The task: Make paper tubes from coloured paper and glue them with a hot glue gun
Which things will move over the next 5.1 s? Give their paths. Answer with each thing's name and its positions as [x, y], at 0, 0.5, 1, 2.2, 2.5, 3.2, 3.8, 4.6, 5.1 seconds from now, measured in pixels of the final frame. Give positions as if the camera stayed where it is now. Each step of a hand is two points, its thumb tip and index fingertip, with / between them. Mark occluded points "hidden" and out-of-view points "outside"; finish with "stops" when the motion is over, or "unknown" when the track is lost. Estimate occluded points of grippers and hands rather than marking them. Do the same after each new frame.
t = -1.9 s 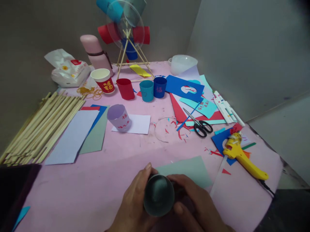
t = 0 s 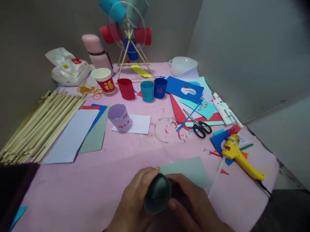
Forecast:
grey-green paper tube: [158, 194] [157, 194] [154, 200] [150, 197] [151, 197] [156, 193] stops
left hand: [163, 194]/[160, 173] [164, 192]/[160, 173] [162, 191]/[164, 176] [167, 199]/[158, 171] [167, 211]/[151, 166] [151, 219]/[140, 165] [149, 218]/[142, 167] [147, 216]/[142, 166] [149, 218]/[143, 166]
right hand: [167, 202]/[164, 182] [174, 228]/[172, 174] outside/[147, 186] outside/[147, 185] outside/[147, 187] [165, 205]/[150, 187] [163, 207]/[149, 184] [166, 205]/[154, 184] [162, 210]/[150, 187]

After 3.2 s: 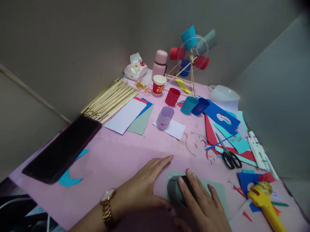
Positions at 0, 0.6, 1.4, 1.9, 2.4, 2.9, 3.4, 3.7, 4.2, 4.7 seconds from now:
left hand: [170, 209]/[172, 159] [170, 206]/[174, 161] [167, 204]/[174, 161] [168, 207]/[173, 161] [169, 199]/[168, 154] [150, 157]/[149, 138] [150, 158]/[150, 139] [151, 159]/[151, 140] [152, 158]/[152, 140] [150, 156]/[151, 139]
right hand: [182, 206]/[175, 181] [181, 206]/[176, 179] [184, 205]/[176, 182] [178, 208]/[175, 182] [180, 200]/[190, 159] [160, 178]/[162, 151] [161, 177]/[162, 151] [162, 176]/[161, 151] [161, 175]/[161, 150] [177, 171]/[178, 143]

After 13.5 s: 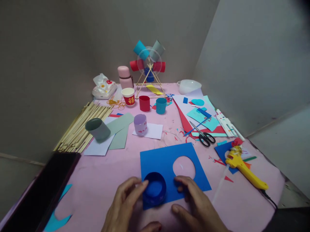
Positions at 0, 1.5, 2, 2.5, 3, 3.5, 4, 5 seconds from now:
dark blue paper tube: [155, 189] hidden [152, 201] [156, 194] [163, 183] stops
yellow hot glue gun: [241, 166] [238, 159] [252, 163] [246, 167] [237, 175] [230, 174] [277, 170] outside
small white paper scrap with red marks: [246, 154] hidden hidden hidden [207, 166] [203, 166] [260, 172] [271, 179]
right hand: [175, 205]/[174, 180] [244, 171]/[245, 161] [247, 170]/[245, 166] unknown

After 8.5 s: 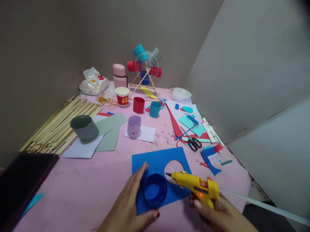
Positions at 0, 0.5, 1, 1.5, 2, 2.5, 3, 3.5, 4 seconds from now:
dark blue paper tube: [155, 190] [156, 190] [175, 188] stops
blue paper sheet with round hole: [161, 173] [164, 173] [165, 176] [177, 176] stops
yellow hot glue gun: [199, 187] [202, 183] [205, 180] [213, 177] [219, 182] [221, 188] [218, 193] [214, 194] [214, 194]
left hand: [152, 208]/[146, 164] [152, 211]/[148, 163] [140, 217]/[148, 165] [147, 212]/[154, 170] [165, 207]/[167, 166] [163, 222]/[166, 167] [165, 229]/[166, 169] outside/[161, 177] outside/[161, 170]

